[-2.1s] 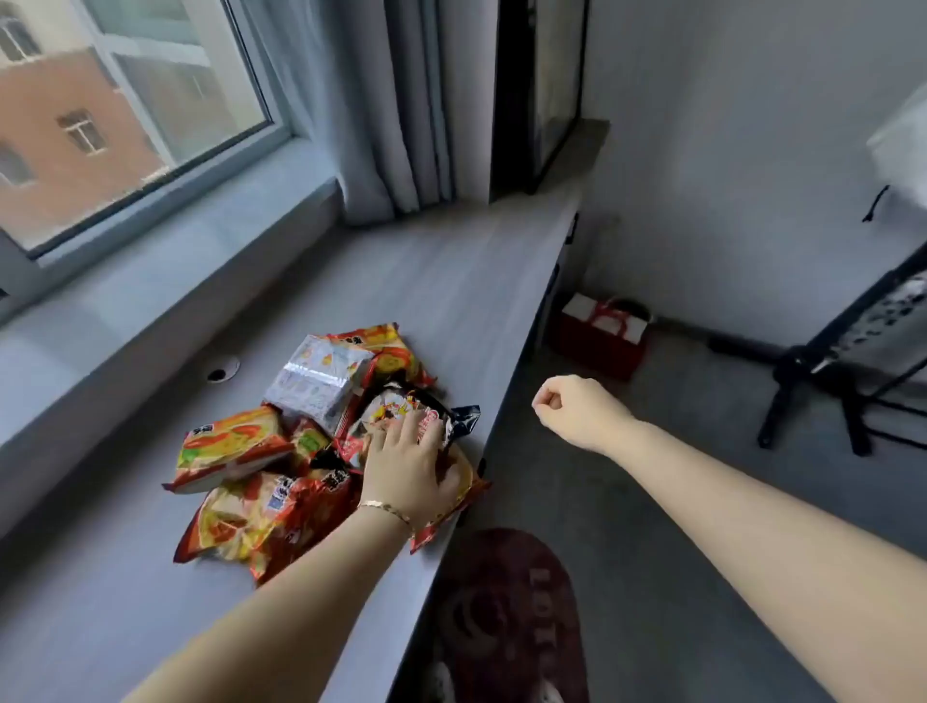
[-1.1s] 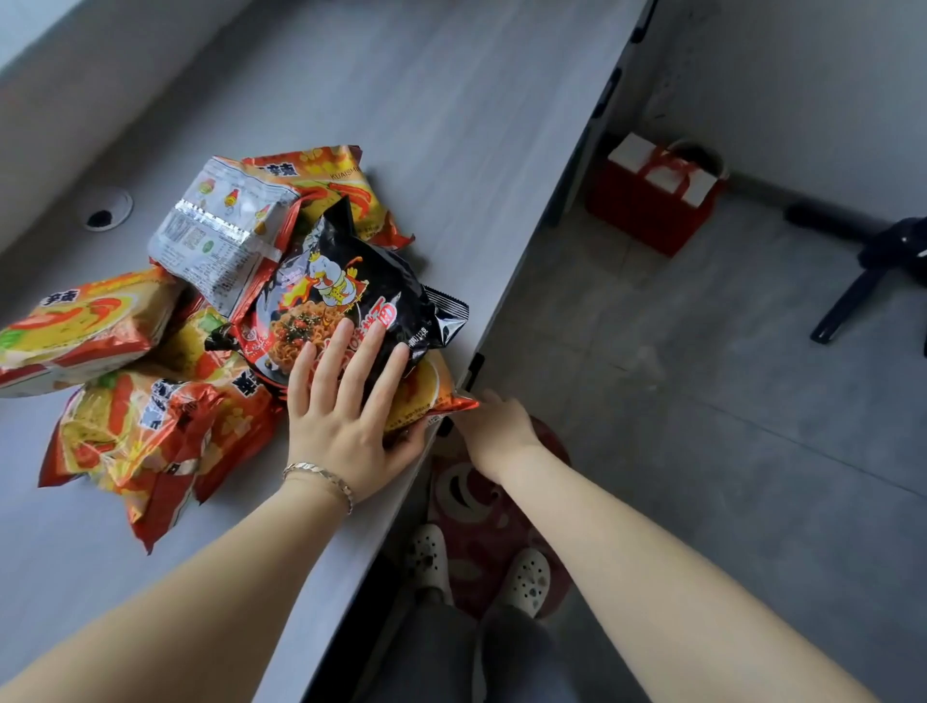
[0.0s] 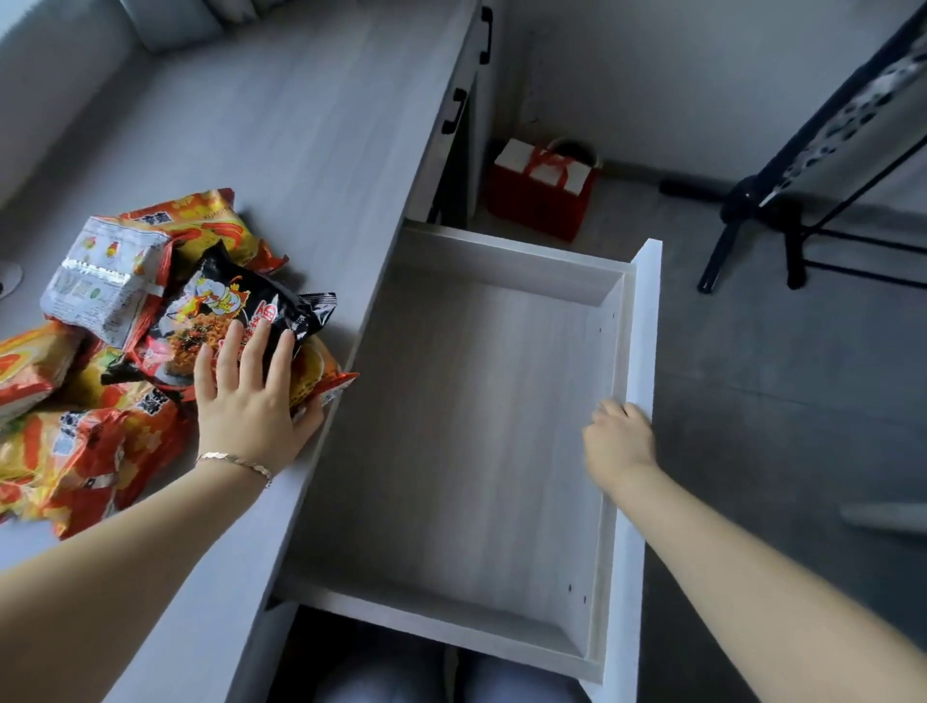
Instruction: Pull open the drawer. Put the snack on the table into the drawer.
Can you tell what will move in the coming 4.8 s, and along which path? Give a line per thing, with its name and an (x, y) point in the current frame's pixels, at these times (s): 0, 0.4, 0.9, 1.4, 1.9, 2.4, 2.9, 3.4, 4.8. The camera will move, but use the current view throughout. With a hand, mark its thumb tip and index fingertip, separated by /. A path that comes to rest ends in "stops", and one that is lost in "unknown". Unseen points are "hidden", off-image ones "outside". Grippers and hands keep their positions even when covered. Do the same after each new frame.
gray wooden drawer: (471, 442) (490, 449) (496, 416) stops
black noodle packet: (229, 319) (229, 319) (245, 325) (323, 344) (451, 382) (444, 414) stops
orange noodle packet: (311, 374) (311, 374) (288, 411) (397, 381) (530, 380) (529, 381) (561, 353) stops
orange noodle packet with silver back: (109, 280) (109, 280) (109, 280) (109, 280) (109, 280) (109, 280) (100, 266) (106, 209) (395, 353)
orange noodle packet: (203, 229) (203, 229) (203, 229) (203, 229) (203, 229) (203, 229) (199, 237) (266, 238) (583, 410)
orange noodle packet: hidden hidden hidden (202, 326) (202, 326) (202, 326) (202, 326) (202, 326) (165, 291)
orange noodle packet: (51, 464) (51, 464) (51, 464) (51, 464) (51, 464) (51, 464) (51, 464) (51, 464) (37, 484)
left hand: (316, 402)/(279, 339) (319, 376)/(285, 329) (284, 389)/(198, 287) (351, 373)/(300, 279) (475, 412)/(446, 348) (413, 341)/(414, 336) (167, 317)/(123, 242) (135, 252)/(99, 203) (161, 413)/(145, 396)
right hand: (600, 443)/(593, 438) (567, 432)/(566, 422) (295, 383)/(323, 343) (428, 372)/(424, 365) (553, 404)/(552, 399) (494, 359)/(500, 335) (202, 311)/(206, 229) (303, 265)/(292, 231) (153, 353)/(205, 255)

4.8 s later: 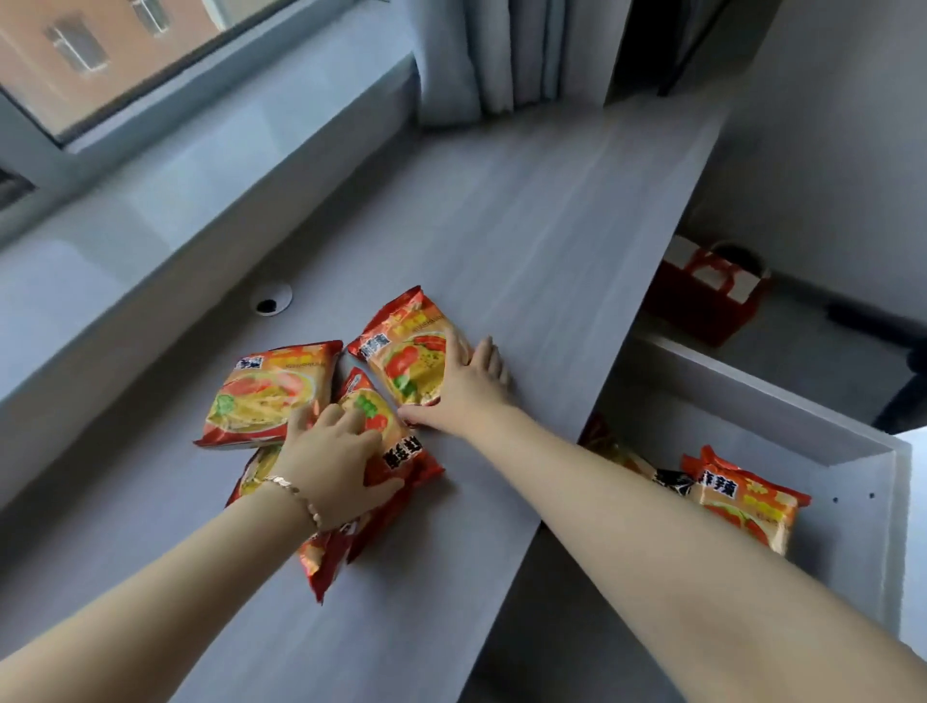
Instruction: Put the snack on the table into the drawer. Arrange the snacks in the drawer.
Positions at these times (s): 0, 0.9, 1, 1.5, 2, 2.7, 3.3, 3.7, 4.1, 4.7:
orange noodle packet: (410, 348) (718, 508) (715, 503) (736, 525) (731, 531) stops
orange noodle packet: (297, 515) (668, 594) (702, 583) (707, 643) stops
orange noodle packet: (272, 394) (272, 394) (272, 394) (272, 394) (272, 389) (601, 563) (591, 605) (534, 650) (538, 648) (530, 640)
orange noodle packet: (384, 442) (384, 442) (384, 442) (384, 442) (334, 466) (674, 613) (700, 673) (700, 673) (700, 673) outside
left hand: (408, 476)/(384, 449) (593, 418)/(582, 475) (600, 432)/(591, 483) (594, 462)/(589, 436) (319, 412)/(243, 375) (656, 649)/(571, 498) (575, 599)/(547, 576) (529, 630)/(517, 554) (563, 649)/(545, 586) (569, 658)/(566, 600)
right hand: (400, 410)/(457, 326) (705, 550)/(773, 534) (731, 546)/(769, 528) (689, 493)/(674, 477) (322, 518)/(377, 403) (629, 655)/(701, 583) (593, 606)/(595, 542) (539, 604)/(527, 576) (647, 601)/(620, 591) (664, 658)/(703, 669)

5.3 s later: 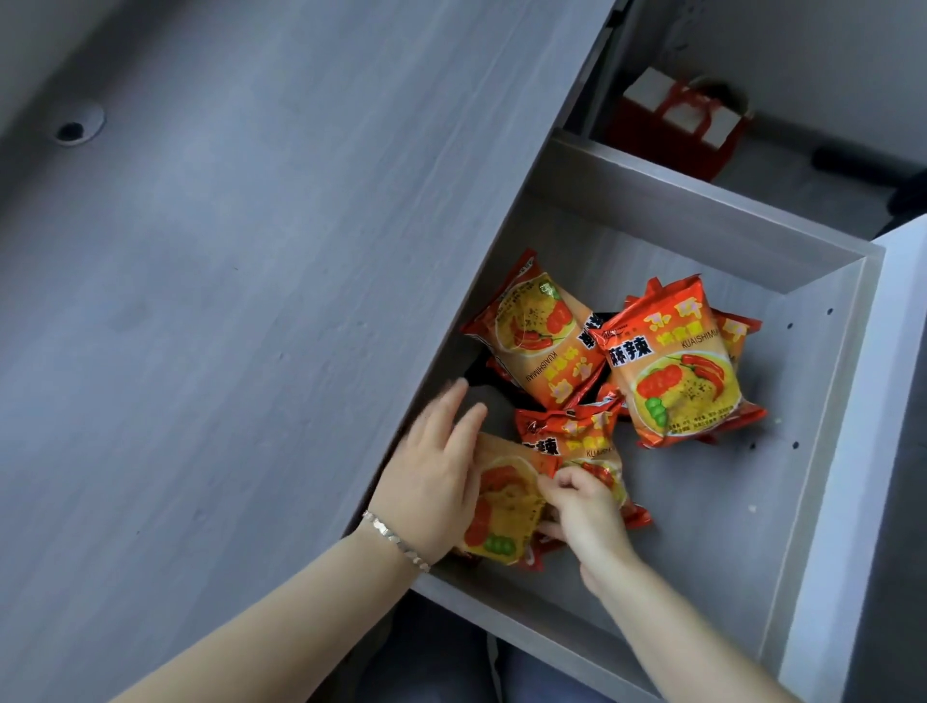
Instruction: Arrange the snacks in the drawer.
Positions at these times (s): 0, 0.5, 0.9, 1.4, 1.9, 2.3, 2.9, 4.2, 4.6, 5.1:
orange noodle packet with silver back: (539, 333) (539, 333) (539, 333) (539, 333) (539, 333) (539, 333) (539, 333) (544, 376) (599, 544) (560, 561)
orange noodle packet: (582, 457) (582, 457) (582, 457) (593, 477) (601, 486) (589, 507) (582, 554) (596, 555) (596, 555) hidden
orange noodle packet: (500, 500) (452, 519) (471, 508) (458, 508) (460, 501) (461, 498) (466, 499) (494, 493) stops
left hand: (469, 459)/(480, 411) (494, 483)/(484, 438) (440, 528)/(495, 434) (521, 512)/(484, 446) (500, 475)/(485, 448) (500, 475)/(484, 445) (497, 475)/(486, 443) (567, 391)/(537, 383) (599, 515)/(589, 479) (533, 586)/(563, 471)
right hand: (537, 476)/(538, 493) (489, 487)/(489, 444) (514, 460)/(496, 432) (558, 434)/(553, 404) (537, 484)/(622, 443) (573, 527)/(603, 450) (521, 540)/(531, 478) (547, 446)/(556, 454) (618, 488)/(608, 462) (592, 517)/(593, 503)

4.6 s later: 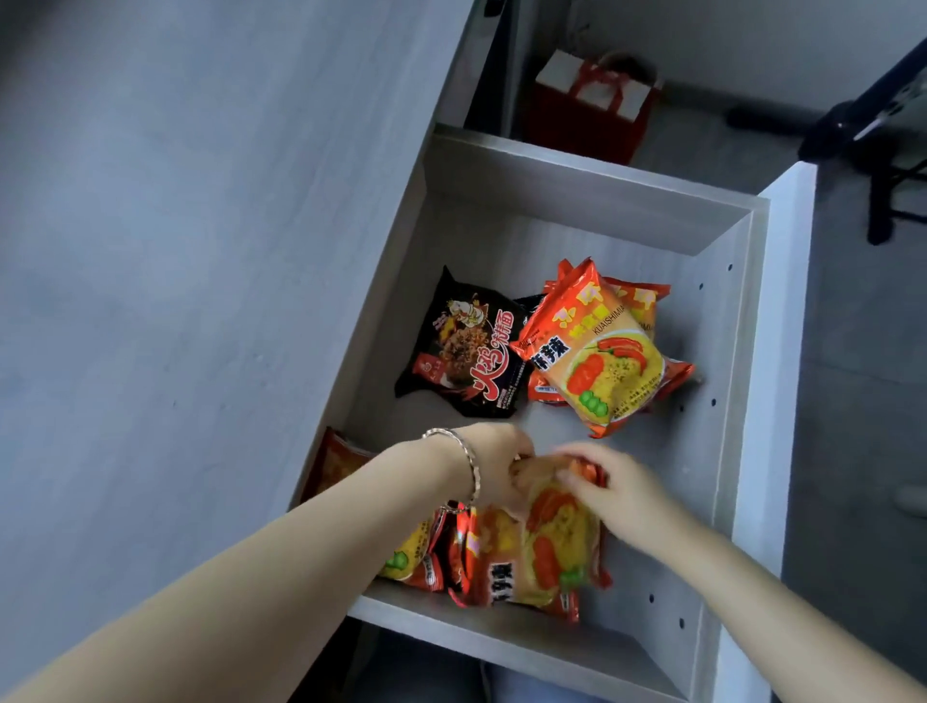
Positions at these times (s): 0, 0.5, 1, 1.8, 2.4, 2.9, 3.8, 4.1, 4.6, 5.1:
black noodle packet: (466, 348) (466, 348) (466, 348) (466, 348) (466, 348) (466, 348) (466, 348) (466, 348) (466, 348) (478, 235)
orange noodle packet: (640, 304) (640, 304) (640, 304) (640, 304) (640, 304) (640, 304) (587, 343) (593, 347) (536, 436) (537, 440)
orange noodle packet with silver back: (539, 533) (511, 556) (518, 550) stops
orange noodle packet: (671, 374) (671, 374) (671, 374) (671, 374) (600, 327) (419, 380) (410, 402) (413, 400) (418, 420) (408, 407)
orange noodle packet: (591, 351) (591, 351) (568, 343) (400, 408) (409, 403) (366, 372) hidden hidden hidden hidden
left hand: (532, 506)/(523, 470) (485, 587)/(505, 465) (412, 457)/(374, 414) (414, 463)/(371, 393) (431, 436)/(445, 379) (411, 450)/(330, 389) (450, 440)/(431, 358) (465, 416)/(439, 368) (479, 402)/(450, 361) (415, 260)/(421, 207)
right hand: (551, 474)/(540, 450) (534, 507)/(539, 491) (551, 405)/(589, 301) (414, 423)/(395, 381) (531, 353)/(644, 295) (438, 424)/(422, 314) (530, 332)/(568, 297) (546, 374)/(621, 308) (497, 447)/(497, 383) (519, 290)/(525, 321)

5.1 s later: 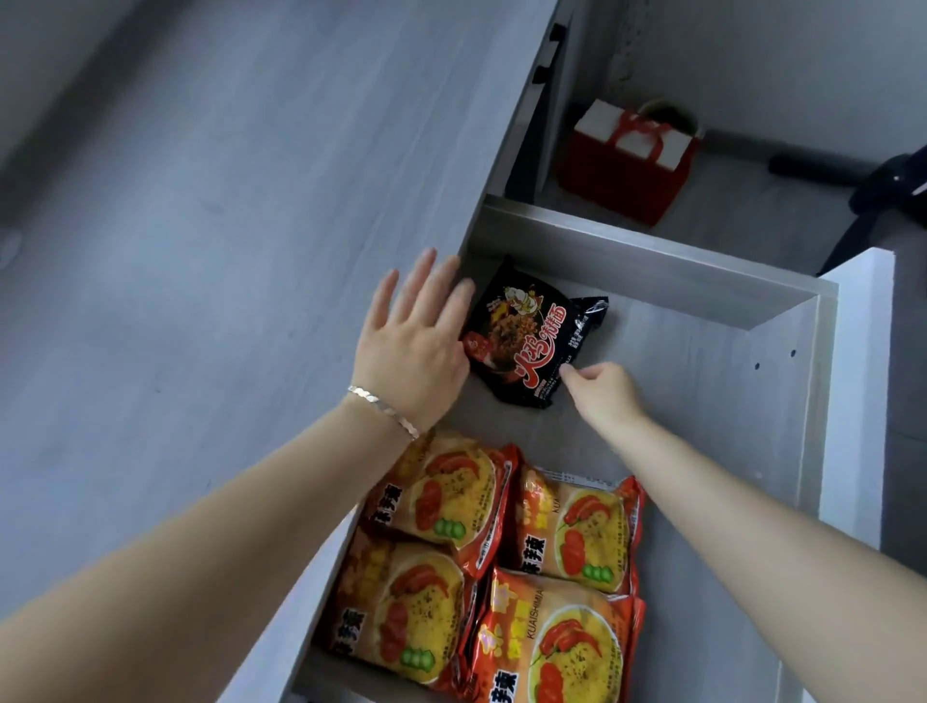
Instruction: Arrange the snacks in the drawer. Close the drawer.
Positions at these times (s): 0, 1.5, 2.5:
gray wooden drawer: (594, 493) (592, 499) (444, 390)
black noodle packet: (529, 333) (489, 372) hidden
left hand: (458, 341)/(466, 286) (434, 330)/(439, 269) (432, 319)/(440, 264)
right hand: (560, 362)/(565, 396) (807, 438)/(871, 392) (515, 382)/(494, 330)

